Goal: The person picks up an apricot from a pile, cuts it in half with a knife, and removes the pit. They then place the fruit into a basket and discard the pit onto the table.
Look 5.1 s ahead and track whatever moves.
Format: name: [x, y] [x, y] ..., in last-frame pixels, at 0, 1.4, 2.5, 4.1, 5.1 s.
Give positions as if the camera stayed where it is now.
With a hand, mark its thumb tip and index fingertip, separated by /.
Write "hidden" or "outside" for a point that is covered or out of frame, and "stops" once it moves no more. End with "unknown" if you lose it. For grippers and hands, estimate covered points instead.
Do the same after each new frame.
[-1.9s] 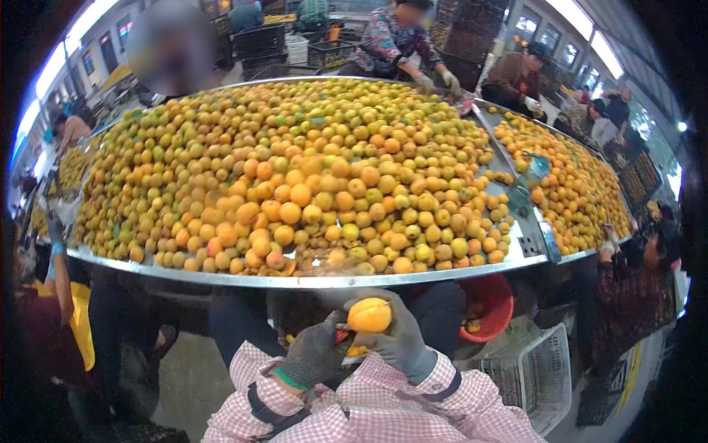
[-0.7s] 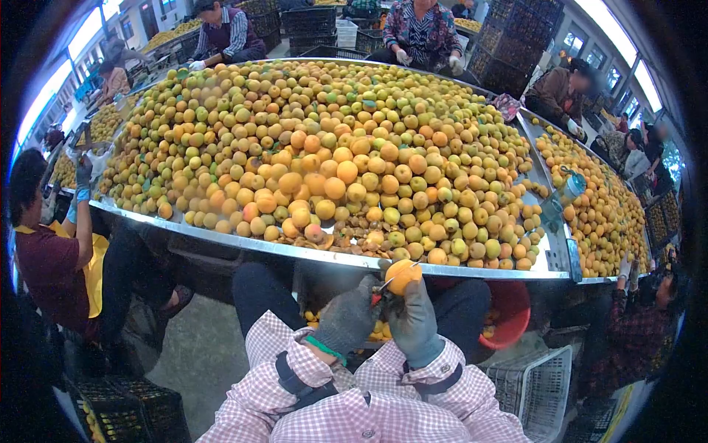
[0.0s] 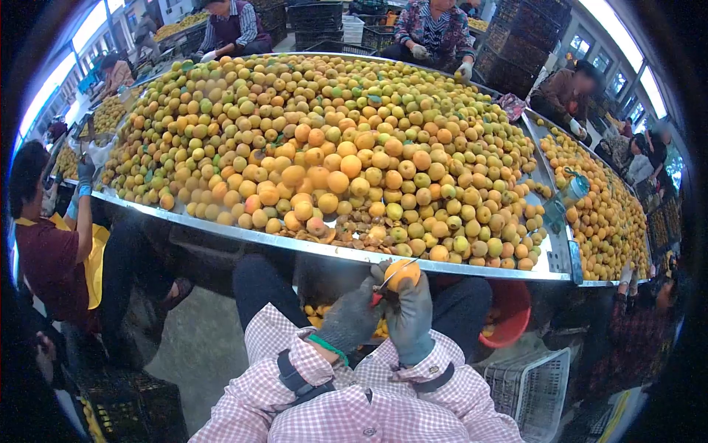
red-handled curved knife: [381, 289] [381, 325] [392, 355] [372, 326] [374, 337]
large yellow-orange apricot: [403, 276] [393, 326] [396, 345] [395, 323] [420, 327]
left hand: [385, 302]/[376, 284] [390, 345]/[401, 298] [383, 356]/[409, 325] [384, 347]/[401, 305] [381, 344]/[386, 323]
right hand: [408, 283]/[401, 263] [403, 300]/[380, 304] [375, 336]/[369, 321] [381, 310]/[375, 303] [401, 353]/[413, 308]

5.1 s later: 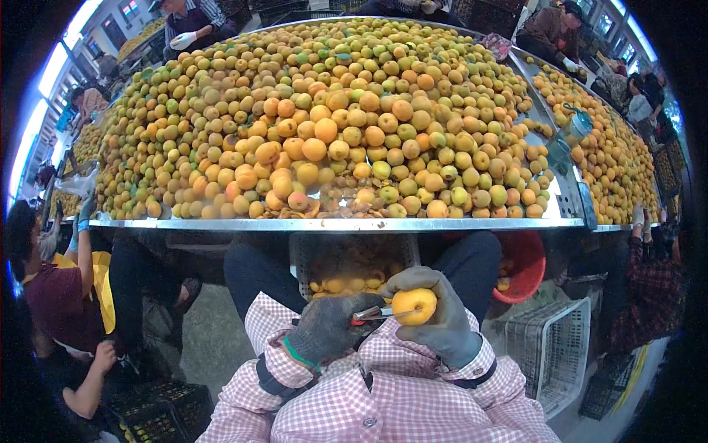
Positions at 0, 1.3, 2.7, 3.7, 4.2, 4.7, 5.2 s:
red-handled curved knife: [367, 318] [348, 291] [360, 302] [369, 311] [381, 322] [335, 254] [319, 254]
large yellow-orange apricot: [414, 306] [408, 264] [387, 305] [389, 309] [400, 310] [408, 267] [379, 310]
left hand: [376, 325]/[380, 300] [370, 299]/[367, 273] [393, 330]/[390, 270] [385, 334]/[402, 276] [398, 322]/[412, 287] [338, 253]/[373, 267] [348, 261]/[345, 241]
right hand: [394, 337]/[402, 283] [440, 248]/[397, 244] [383, 285]/[375, 275] [395, 287]/[378, 295] [384, 289]/[383, 287] [415, 239]/[389, 255] [376, 301]/[362, 294]

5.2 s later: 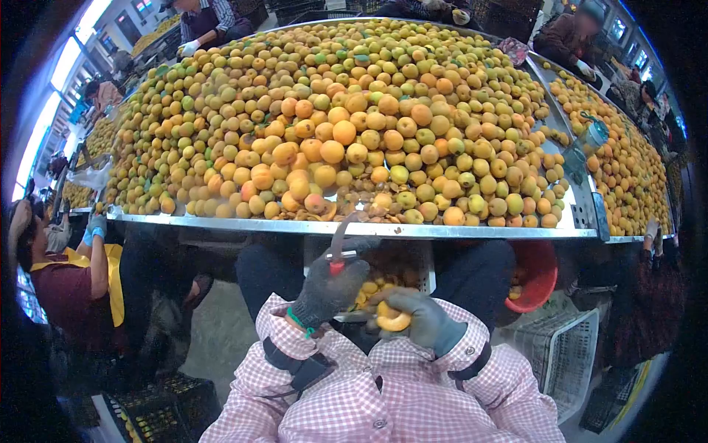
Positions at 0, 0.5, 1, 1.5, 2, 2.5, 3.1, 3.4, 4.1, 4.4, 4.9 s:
red-handled curved knife: [336, 259] [323, 256] [291, 251] [305, 263] [299, 264] [310, 256] [316, 269] [314, 265] [331, 269] [323, 260] [280, 233]
large yellow-orange apricot: [393, 317] [385, 319] [393, 315] [382, 314] [385, 313] [380, 314] [385, 321] [385, 322] [384, 332] [388, 330] [401, 301]
left hand: [365, 268]/[363, 248] [354, 246]/[356, 228] [310, 239]/[318, 237] [325, 251]/[338, 247] [323, 245]/[327, 257] [341, 245]/[340, 263] [347, 260]/[357, 264] [335, 257]/[349, 261] [372, 272]/[380, 276] [356, 256]/[370, 264] [302, 223]/[317, 228]
right hand: [390, 308]/[376, 300] [381, 302]/[376, 295] [386, 305]/[379, 291] [370, 331]/[369, 299] [374, 322]/[378, 295] [371, 322]/[377, 295] [380, 320]/[374, 305] [371, 328]/[381, 299] [370, 334]/[377, 316] [368, 347]/[376, 335] [400, 295]/[393, 275]

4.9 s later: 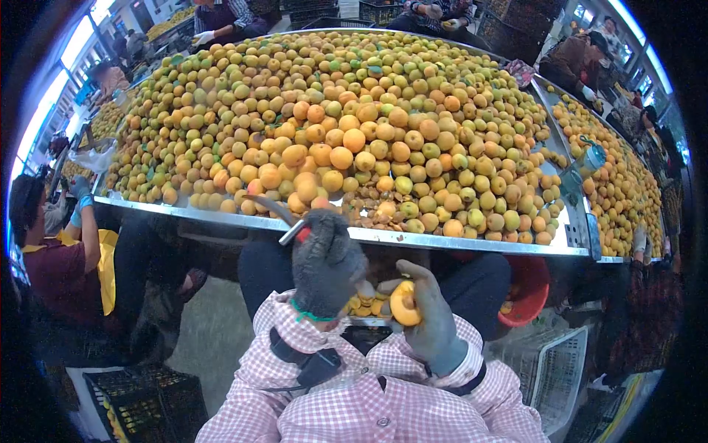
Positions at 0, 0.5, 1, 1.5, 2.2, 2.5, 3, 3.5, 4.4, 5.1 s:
red-handled curved knife: [297, 228] [315, 267] [328, 271] [323, 247] [277, 250] [289, 250] [328, 260] [390, 273] [401, 289] [398, 304]
large yellow-orange apricot: [405, 302] [389, 314] [393, 317] [390, 304] [382, 232] hidden hidden hidden hidden hidden
small yellow-orange apricot: [452, 203] [452, 203] [452, 203] [452, 203] [452, 203] [452, 203] [443, 195] [408, 288] [417, 297] [425, 302]
left hand: [319, 221]/[333, 226] [338, 270]/[347, 258] [369, 263]/[371, 272] [352, 237]/[359, 246] [299, 243]/[307, 246] [310, 246]/[316, 251] [353, 264]/[350, 268] [387, 298]/[387, 272] [398, 314]/[391, 295] [397, 326]/[387, 301]
right hand: [405, 296]/[398, 277] [382, 322]/[383, 291] [373, 328]/[384, 291] [376, 308]/[382, 282] [385, 210]/[368, 227] [381, 271]/[379, 255] [436, 214]/[437, 186] [399, 274]/[390, 265] [404, 294]/[398, 280] [406, 322]/[411, 288]

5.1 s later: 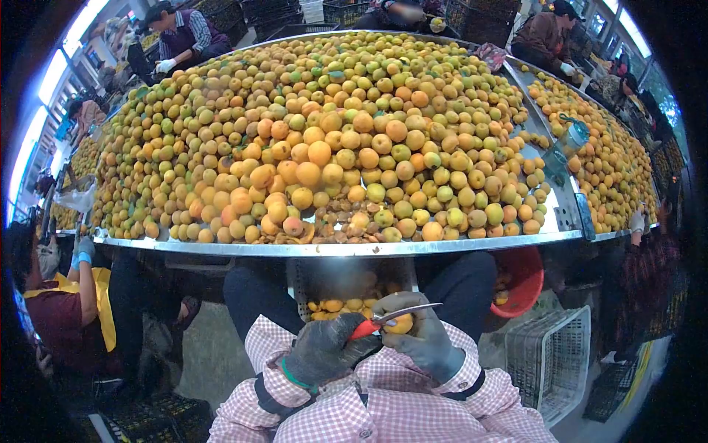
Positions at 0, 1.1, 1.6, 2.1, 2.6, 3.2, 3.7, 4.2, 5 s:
red-handled curved knife: [374, 323] [370, 313] [356, 309] [367, 335] [365, 323] [366, 305] [364, 302] [362, 307] [378, 340]
small yellow-orange apricot: [397, 322] [390, 315] [419, 297] [404, 319] [395, 308] [387, 289] [379, 288] [377, 292] [380, 337]
left hand: [375, 346]/[362, 322] [374, 329]/[370, 307] [366, 323]/[355, 290] [374, 346]/[367, 323] [373, 336]/[359, 316] [374, 320]/[362, 297] [361, 314]/[350, 295] [357, 313]/[353, 297] [379, 357]/[386, 317]
right hand: [380, 344]/[383, 308] [377, 328]/[379, 304] [414, 310]/[409, 276] [389, 340]/[389, 304] [371, 332]/[374, 292] [376, 304]/[380, 269] [368, 299]/[369, 270] [365, 304]/[375, 273] [362, 333]/[361, 322]

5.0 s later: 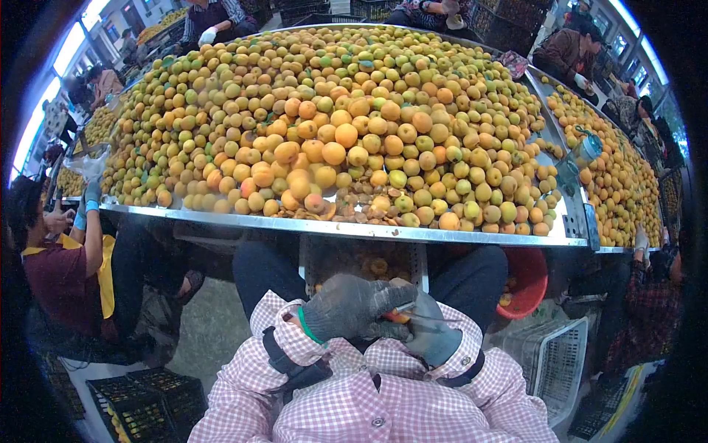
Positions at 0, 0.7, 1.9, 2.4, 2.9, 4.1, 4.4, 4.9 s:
red-handled curved knife: [398, 316] [374, 279] [338, 258] [350, 263] [338, 257] [334, 244] [323, 244] [320, 262]
small yellow-orange apricot: [398, 315] [399, 299] [395, 292] [375, 275] [388, 295] [385, 324] [384, 315] [382, 322]
left hand: [397, 333]/[408, 293] [405, 302]/[401, 277] [349, 267]/[371, 266] [372, 269]/[373, 271] [370, 266]/[374, 267] [350, 246]/[377, 234] [333, 240]/[359, 239] [333, 256]/[356, 266]
right hand: [382, 309]/[380, 299] [390, 285]/[395, 274] [406, 262]/[385, 279] [371, 286]/[369, 269] [397, 283]/[384, 280] [385, 302]/[366, 317] [376, 320]/[368, 312] [373, 330]/[365, 314]

